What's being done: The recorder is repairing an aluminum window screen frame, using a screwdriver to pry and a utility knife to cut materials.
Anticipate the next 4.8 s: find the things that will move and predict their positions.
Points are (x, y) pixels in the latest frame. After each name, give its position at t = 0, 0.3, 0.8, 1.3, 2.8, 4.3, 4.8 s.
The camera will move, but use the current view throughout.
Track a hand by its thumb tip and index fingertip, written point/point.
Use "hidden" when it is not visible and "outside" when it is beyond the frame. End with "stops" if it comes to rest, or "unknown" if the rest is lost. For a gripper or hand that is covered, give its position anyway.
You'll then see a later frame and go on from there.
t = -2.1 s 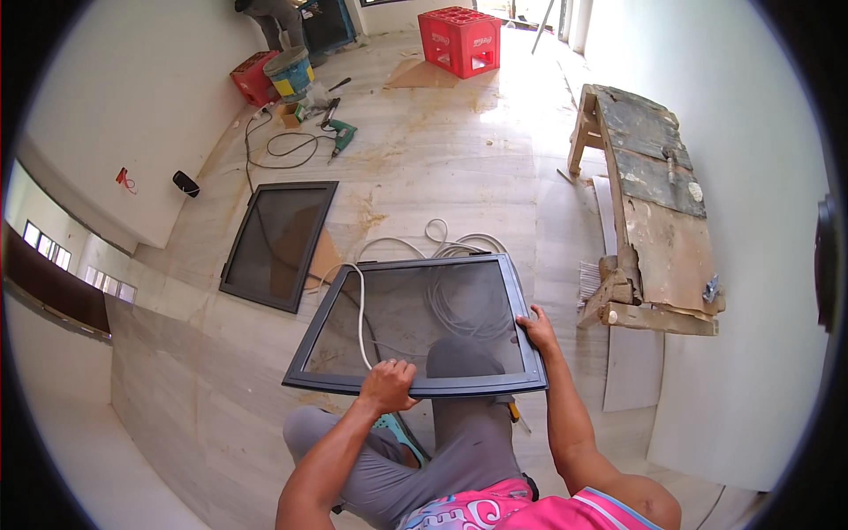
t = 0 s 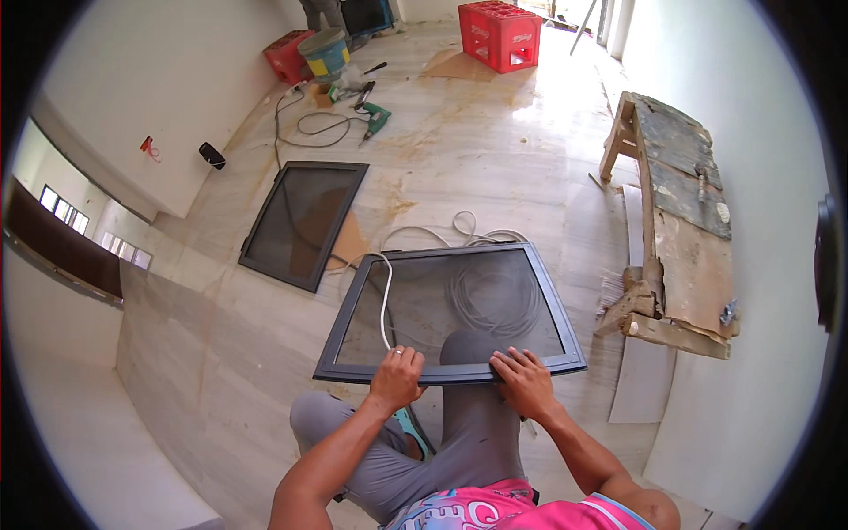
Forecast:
long coiled light gray rubber spline: (387, 302) (385, 302) (385, 300) (383, 298) (364, 293) stops
left hand: (427, 380)/(415, 367) (429, 380)/(416, 368) (424, 368)/(410, 358) (428, 377)/(414, 362) (397, 365)/(377, 351) (381, 371)/(352, 351) (383, 369)/(352, 353)
right hand: (498, 386)/(493, 359) (499, 385)/(493, 359) (494, 379)/(490, 353) (495, 380)/(492, 355) (498, 368)/(497, 341) (503, 364)/(502, 338) (508, 357)/(507, 333)

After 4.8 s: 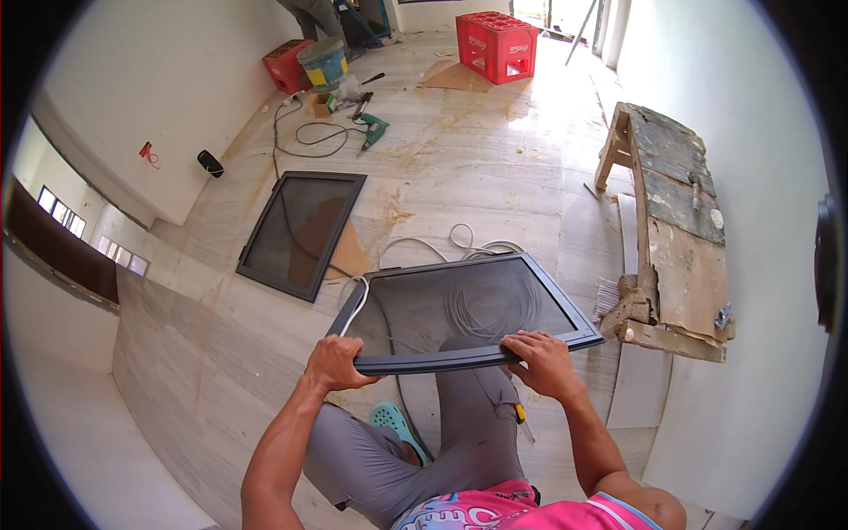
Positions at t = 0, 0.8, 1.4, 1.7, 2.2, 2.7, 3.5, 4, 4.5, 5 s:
dark gray aluminum window screen: (454, 310) (456, 306) (456, 309) (458, 309) (459, 311) (460, 306) (448, 329) (460, 331) (468, 327) (471, 333)
long coiled light gray rubber spline: (359, 302) (358, 302) (358, 301) (358, 306) (360, 306) (360, 302) (374, 317) stops
left hand: (382, 378)/(351, 363) (384, 377)/(346, 357) (384, 376)/(347, 356) (380, 387)/(346, 363) (378, 389)/(350, 356) (381, 378)/(352, 349) (342, 345)/(325, 353) (337, 356)/(321, 371) (348, 369)/(333, 362) (350, 360)/(345, 350)
right hand: (506, 366)/(504, 342) (508, 360)/(507, 337) (510, 365)/(507, 340) (513, 367)/(510, 341) (511, 371)/(507, 342) (515, 361)/(509, 329) (541, 372)/(537, 369) (546, 375)/(549, 369) (683, 332)/(682, 332) (563, 400)/(567, 399)

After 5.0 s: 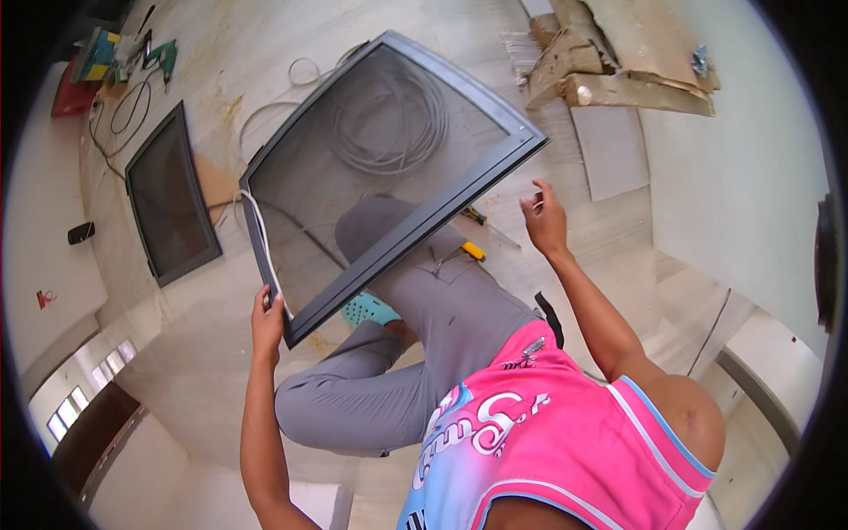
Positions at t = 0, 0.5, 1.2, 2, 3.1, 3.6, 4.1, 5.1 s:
dark gray aluminum window screen: (374, 170) (373, 172) (362, 164) (357, 156) (363, 165) (325, 196) (325, 198) (326, 188)
yellow and black utility knife: (473, 250) (475, 252) (477, 253) (517, 265) (311, 255) (303, 298) (312, 310) (275, 260)
long coiled light gray rubber spline: (261, 236) (261, 236) (261, 236) (261, 236) (274, 230) (216, 272) (241, 237) (335, 161)
left hand: (278, 294)/(270, 286) (273, 298)/(267, 289) (290, 285)/(280, 282) (297, 269)/(270, 261) (286, 256)/(283, 257) (232, 281)/(230, 274) (250, 245)/(256, 246) (262, 304)/(245, 280)
right hand: (522, 196)/(526, 191) (459, 253)/(463, 240) (472, 258)/(491, 260) (538, 262)/(529, 260) (325, 237)/(323, 243) (315, 287)/(314, 275) (327, 288)/(328, 279) (281, 241)/(293, 244)

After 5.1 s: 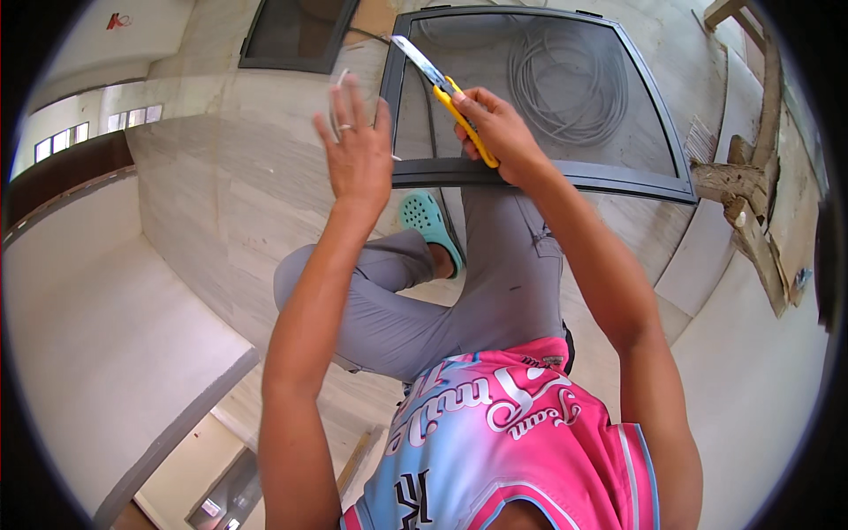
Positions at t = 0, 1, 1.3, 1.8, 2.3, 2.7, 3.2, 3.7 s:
yellow and black utility knife: (453, 103) (435, 160) (439, 164) (438, 158) (435, 171) (444, 174) (434, 193) (586, 143)
short light gray spline piece: hidden (380, 153) (397, 172) (408, 172) (404, 175) (408, 178) (391, 165) (374, 178)
left hand: (368, 133)/(374, 100) (387, 147)/(375, 152) (409, 168)/(396, 173) (405, 166)/(401, 179) (391, 167)/(394, 182) (395, 169)/(398, 184) (374, 167)/(382, 178) (390, 173)/(386, 184)
right hand: (452, 96)/(452, 109) (451, 170)/(434, 150) (458, 181)/(443, 158) (454, 175)/(441, 153) (453, 188)/(437, 169) (463, 191)/(445, 172) (464, 216)/(448, 196) (603, 156)/(588, 151)

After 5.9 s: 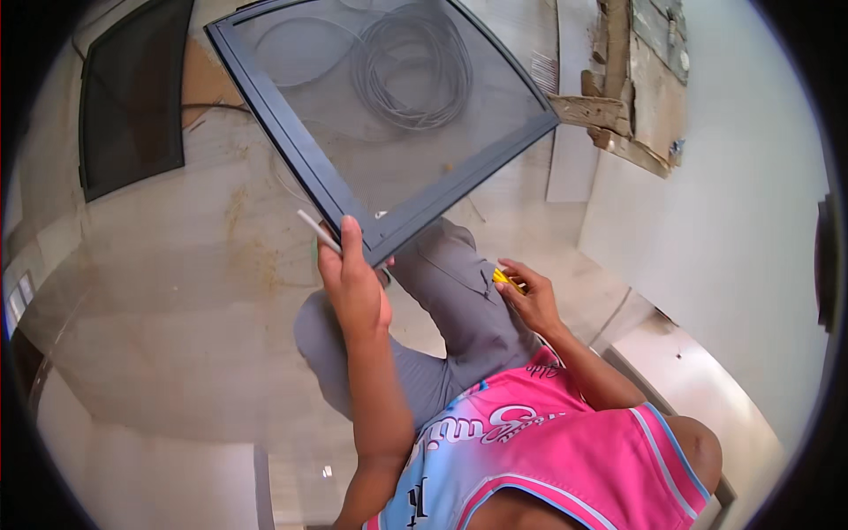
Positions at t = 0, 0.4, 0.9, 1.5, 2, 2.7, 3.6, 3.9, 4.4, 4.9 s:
dark gray aluminum window screen: (384, 109) (382, 121) (380, 59) (378, 58) outside hidden hidden hidden hidden hidden
yellow and black utility knife: (506, 280) (587, 390) (652, 338) stops
long coiled light gray rubber spline: (411, 69) (411, 69) (411, 69) (411, 69) (411, 69) (411, 69) (185, 462) (363, 186) (224, 416) (326, 421)
short light gray spline piece: (317, 228) (324, 281) (316, 276) (322, 268) hidden hidden hidden hidden hidden hidden
left hand: (331, 220)/(339, 216) (344, 270)/(355, 265) (350, 245)/(368, 252) (338, 247)/(342, 232) (241, 269)/(279, 286) (338, 504)/(350, 482) unknown
right hand: (494, 279)/(497, 260) (571, 394)/(568, 366) (445, 280)/(412, 214) (431, 290)/(391, 242) (499, 21)/outside unknown

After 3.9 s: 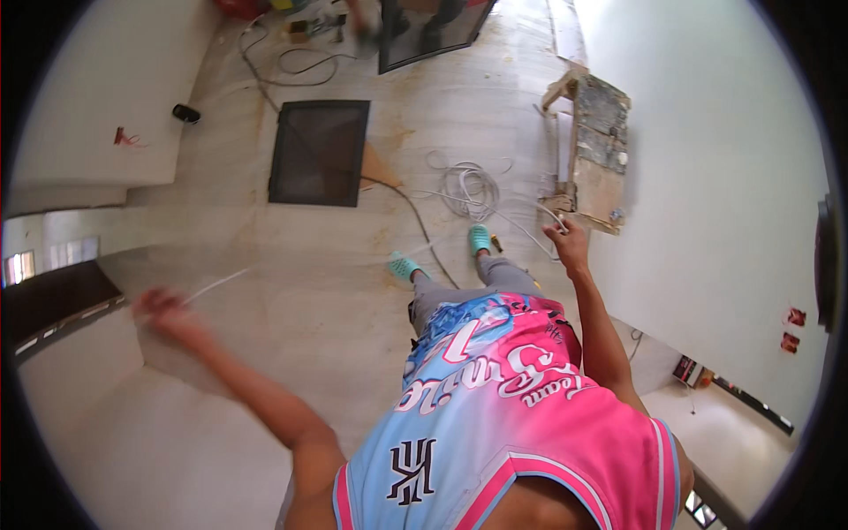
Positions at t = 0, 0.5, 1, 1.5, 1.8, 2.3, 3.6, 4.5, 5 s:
dark gray aluminum window screen: (319, 152) (319, 152) (319, 152) (319, 152) (319, 152) (323, 176) (390, 173) (396, 182) (395, 184)
long coiled light gray rubber spline: (457, 225) (406, 275) (445, 272) (462, 209) (458, 202) (453, 193) stops
left hand: (152, 299)/(158, 290) (260, 340)/(269, 360) (219, 380)/(228, 379) (427, 249)/(422, 231) (352, 252)/(355, 256) (324, 210)/(329, 215) (334, 207)/(347, 202) (338, 212)/(352, 200) (331, 229)/(336, 228)
right hand: (546, 227)/(555, 233) (492, 261)/(499, 250) (541, 214)/(538, 181) (444, 201)/(442, 206) (437, 214)/(442, 213) (380, 188)/(388, 175) (473, 177)/(460, 172) (501, 177)/(486, 169) (473, 191)/(472, 192)

